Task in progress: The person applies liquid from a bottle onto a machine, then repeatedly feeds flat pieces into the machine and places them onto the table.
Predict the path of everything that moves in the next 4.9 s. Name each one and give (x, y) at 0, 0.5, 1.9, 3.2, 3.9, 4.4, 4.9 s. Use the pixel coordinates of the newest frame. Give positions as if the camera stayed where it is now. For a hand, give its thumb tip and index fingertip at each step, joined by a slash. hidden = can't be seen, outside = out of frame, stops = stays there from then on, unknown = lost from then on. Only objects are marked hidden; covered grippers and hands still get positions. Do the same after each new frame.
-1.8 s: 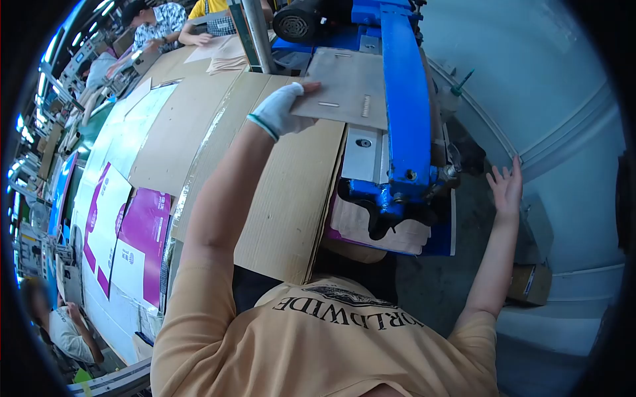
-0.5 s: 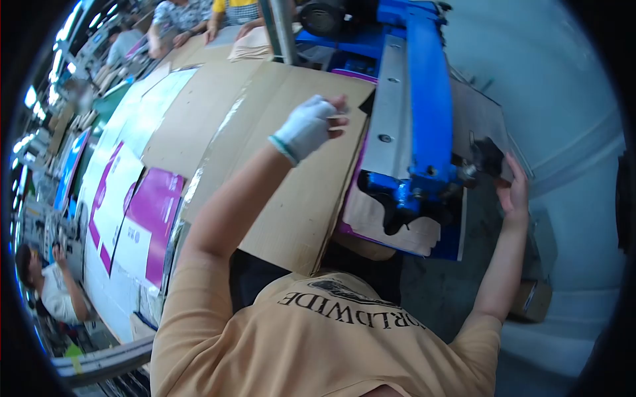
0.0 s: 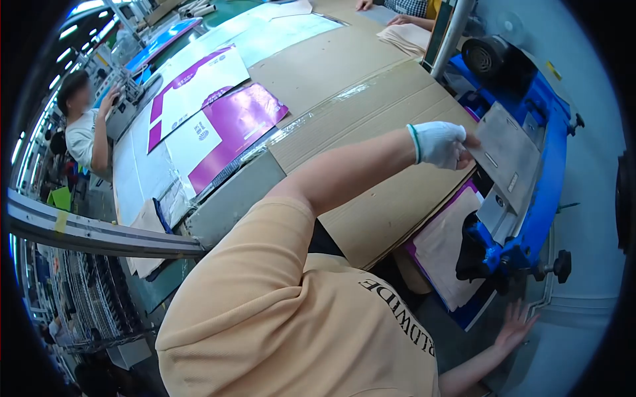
grey slotted template plate: (507, 154) (331, 72) hidden hidden hidden hidden hidden
grey slotted template plate: (379, 14) (379, 14) (379, 14) hidden (411, 164) (413, 161) (416, 135)
left hand: (476, 141)/(474, 144) (276, 53)/(279, 46) (379, 191)/(386, 174) (385, 163)/(400, 167) (369, 167)/(394, 148) (386, 191)/(412, 176) (385, 137)/(402, 129)
right hand: (539, 316)/(538, 309) (534, 323)/(531, 318) (495, 324)/(496, 305) (493, 322)/(489, 303) stops

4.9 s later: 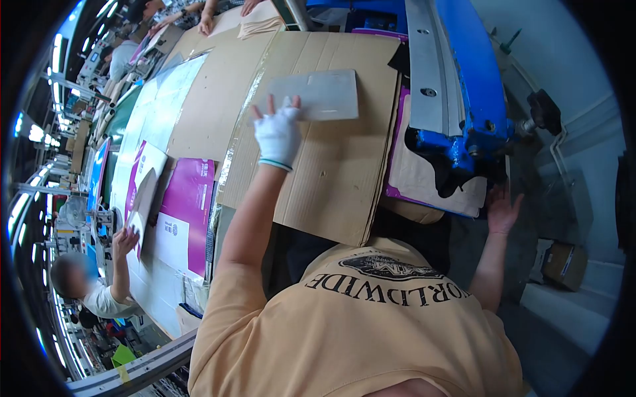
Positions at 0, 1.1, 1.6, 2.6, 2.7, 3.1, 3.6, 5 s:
grey slotted template plate: (313, 96) (333, 53) (526, 66) (351, 39) (322, 25) (499, 22) (522, 77) (328, 115)

